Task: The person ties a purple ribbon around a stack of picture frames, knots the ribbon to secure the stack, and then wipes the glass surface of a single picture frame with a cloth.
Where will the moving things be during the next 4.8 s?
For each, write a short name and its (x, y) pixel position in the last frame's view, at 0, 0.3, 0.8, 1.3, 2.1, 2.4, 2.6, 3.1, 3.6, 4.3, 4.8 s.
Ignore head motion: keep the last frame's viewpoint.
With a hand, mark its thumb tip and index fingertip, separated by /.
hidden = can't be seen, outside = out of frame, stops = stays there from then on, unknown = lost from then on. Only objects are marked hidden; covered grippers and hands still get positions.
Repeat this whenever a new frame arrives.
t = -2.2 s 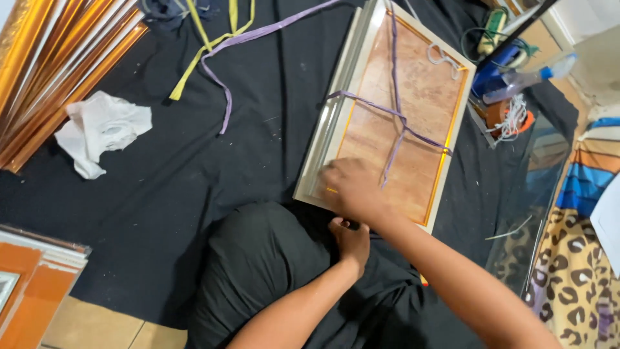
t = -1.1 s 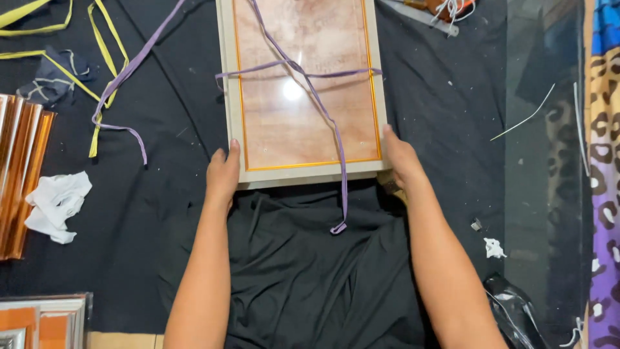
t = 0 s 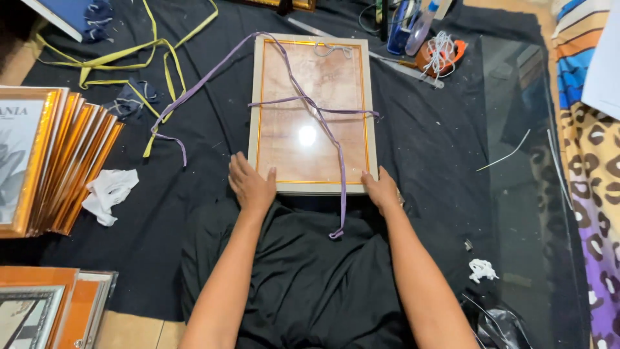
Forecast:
purple ribbon: (306, 99) (306, 99) (306, 99) (306, 99) (306, 98) (306, 95) (300, 98) (304, 101) (311, 108) (319, 114) (318, 116)
left hand: (272, 171)/(239, 154) (330, 234)/(325, 217) (346, 246)/(337, 239) (360, 242)/(338, 238) (349, 236)/(345, 233) (338, 205)/(319, 214) (334, 203)/(322, 212) (319, 147)/(300, 160) (303, 115)/(304, 120) (299, 115)/(299, 114) (304, 125)/(306, 116)
right hand: (361, 172)/(378, 169) (364, 193)/(380, 182) (383, 233)/(379, 222) (491, 288)/(480, 275) (331, 147)/(343, 141) (341, 166)/(356, 168) (326, 187)/(323, 181) (326, 103)/(326, 107) (293, 82)/(299, 84) (300, 66)/(301, 73) (311, 85)/(318, 94)

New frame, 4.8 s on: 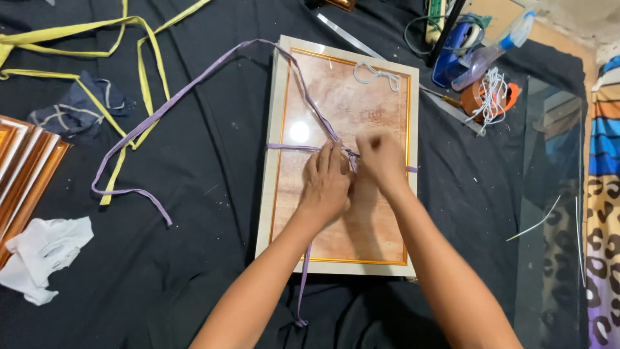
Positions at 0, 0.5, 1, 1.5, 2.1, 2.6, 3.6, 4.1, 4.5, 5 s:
left hand: (343, 191)/(345, 177) (326, 145)/(344, 133) (335, 146)/(314, 146) (335, 155)/(311, 148) (332, 154)/(330, 158) (334, 153)/(331, 159) (335, 151)/(329, 159) (340, 154)/(335, 156) (336, 154)/(334, 158) (329, 158)/(331, 157)
right hand: (358, 140)/(363, 148) (345, 172)/(350, 179) (351, 159)/(357, 171) (354, 163)/(359, 170) (374, 167)/(375, 154) (348, 146)/(353, 146) (351, 163)/(350, 156) (346, 162)/(349, 143) (363, 164)/(369, 162) (362, 200)/(358, 193)

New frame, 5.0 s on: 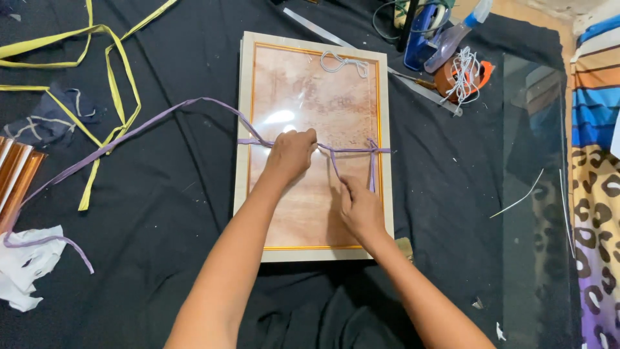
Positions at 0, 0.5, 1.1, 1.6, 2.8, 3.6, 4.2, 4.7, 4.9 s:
stack of cream picture frames: (314, 146) (314, 146) (314, 146) (314, 146) (314, 146) (312, 144) (312, 146) (318, 135) (321, 135)
purple ribbon: (324, 147) (322, 142) (318, 149) (320, 149) (315, 154) (318, 158) (315, 161) (322, 167) (323, 176)
left hand: (310, 146)/(311, 145) (302, 127)/(301, 123) (295, 134)/(291, 128) (298, 134)/(290, 128) (261, 34)/(269, 35) (266, 24)/(258, 36) (265, 23)/(251, 43) (270, 1)/(249, 23) outside/(260, 13)
right hand: (343, 185)/(340, 179) (384, 208)/(374, 202) (328, 269)/(322, 272) (316, 268)/(320, 260) (315, 272)/(313, 282) (315, 270)/(310, 274) (322, 262)/(318, 262) (324, 255)/(314, 253) (317, 258)/(308, 257)

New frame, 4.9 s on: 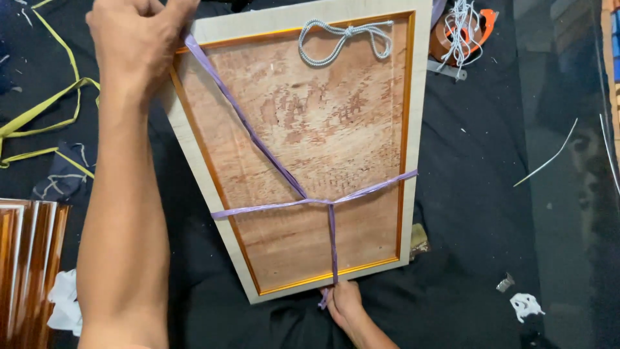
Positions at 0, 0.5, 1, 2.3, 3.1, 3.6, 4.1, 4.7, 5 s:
stack of cream picture frames: (305, 165) (336, 183) (323, 187) (304, 211) (289, 311) (272, 261) (267, 263) (272, 323) (275, 291)
purple ribbon: (320, 202) (343, 222) (340, 233) (332, 214) (307, 274) (294, 252) (287, 245) (281, 268) (285, 242)
left hand: outside/(183, 30) (183, 32)/(174, 62) (161, 52)/(153, 75) (138, 109)/(90, 137) (72, 288)/(70, 331) (25, 242)/(33, 249) (118, 241)/(132, 230) (52, 324)/(82, 334) (61, 279)/(80, 263)
right hand: (333, 271)/(324, 268) (329, 268)/(328, 262) (344, 268)/(334, 269) (412, 277)/(379, 256) (422, 307)/(394, 297) (421, 299)/(399, 287) (411, 287)/(397, 273) (435, 264)/(416, 269) (435, 253)/(422, 237)

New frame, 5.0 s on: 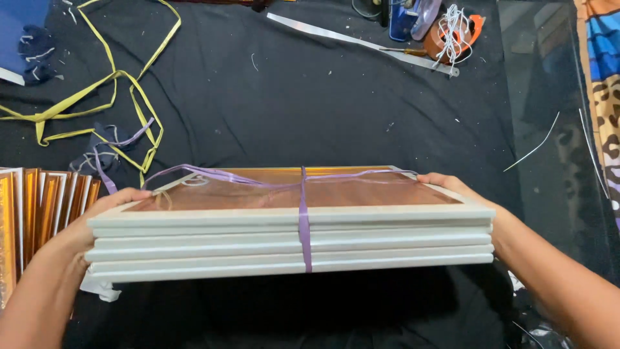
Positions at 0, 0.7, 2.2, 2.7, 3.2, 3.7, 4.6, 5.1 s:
stack of cream picture frames: (295, 221) (288, 176) (288, 159) (291, 163) (285, 164) (284, 160) (277, 152) (273, 150)
purple ribbon: (303, 184) (304, 163) (297, 206) (314, 208) (307, 201) (309, 200) (297, 202) (298, 200)
left hand: (139, 203)/(151, 198) (149, 168)/(157, 173) (383, 226)/(377, 232) (429, 222)/(423, 225) (423, 216)/(418, 216) (376, 214)/(380, 215) (316, 203)/(302, 204) (322, 195)/(309, 203)
right hand: (422, 193)/(412, 188) (385, 214)/(409, 199) (390, 197)/(403, 177) (396, 212)/(414, 172) (394, 209)/(412, 168) (400, 196)/(417, 165) (392, 199)/(412, 171) (387, 195)/(405, 166)

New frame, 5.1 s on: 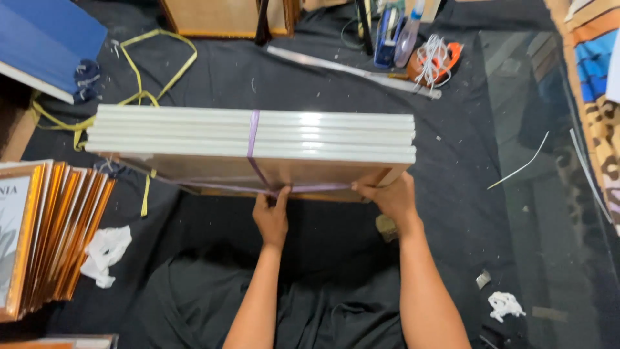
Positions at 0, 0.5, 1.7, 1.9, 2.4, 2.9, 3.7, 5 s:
purple ribbon: (271, 191) (272, 184) (287, 192) (281, 190) (277, 184) (276, 184) (283, 192) (289, 191)
left hand: (291, 187)/(282, 195) (268, 189)/(271, 181) (449, 174)/(427, 161) (427, 161)/(415, 158) (432, 159)/(418, 159) (445, 176)/(415, 155) (415, 180)/(408, 166) (411, 163)/(403, 160)
right hand: (351, 192)/(371, 167) (355, 189)/(375, 164) (368, 189)/(388, 170) (373, 189)/(391, 172) (401, 221)/(408, 206) (363, 201)/(367, 190) (413, 173)/(413, 167) (422, 185)/(417, 182)

